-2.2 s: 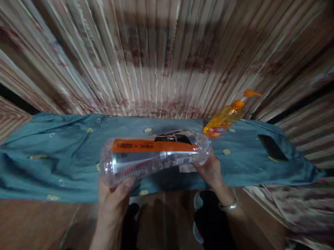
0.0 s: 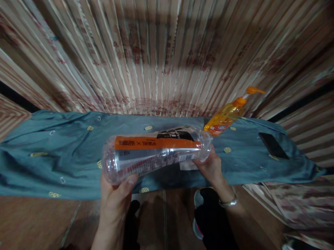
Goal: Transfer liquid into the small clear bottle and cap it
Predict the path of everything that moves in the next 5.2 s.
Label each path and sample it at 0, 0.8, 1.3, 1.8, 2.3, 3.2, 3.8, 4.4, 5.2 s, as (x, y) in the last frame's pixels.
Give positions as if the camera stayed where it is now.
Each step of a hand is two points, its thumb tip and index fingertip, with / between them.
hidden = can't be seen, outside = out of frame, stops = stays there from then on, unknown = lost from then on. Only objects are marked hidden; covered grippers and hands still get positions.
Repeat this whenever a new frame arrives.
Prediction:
left hand: (137, 173)/(112, 143) (138, 169)/(118, 143) (138, 170)/(120, 143) (139, 169)/(120, 144) (138, 168)/(118, 142) (139, 168)/(116, 139) (139, 168)/(119, 141) (138, 168)/(118, 141) (140, 167)/(122, 141)

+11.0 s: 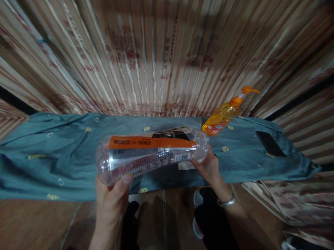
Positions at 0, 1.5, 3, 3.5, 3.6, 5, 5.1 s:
left hand: (132, 170)/(110, 142) (132, 168)/(117, 144) stops

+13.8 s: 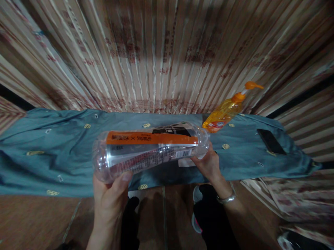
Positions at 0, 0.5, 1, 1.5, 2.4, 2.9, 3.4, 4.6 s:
large clear plastic bottle with orange and silver label: (151, 149) (151, 149) (151, 149) (151, 149) (152, 148) (153, 148) (154, 145) (155, 143)
left hand: (133, 166)/(115, 138) (132, 167)/(114, 138) (133, 166)/(117, 140) (132, 167)/(114, 138) (132, 166)/(113, 138) (131, 163)/(116, 138) (126, 160)/(118, 139) (127, 150)/(120, 134)

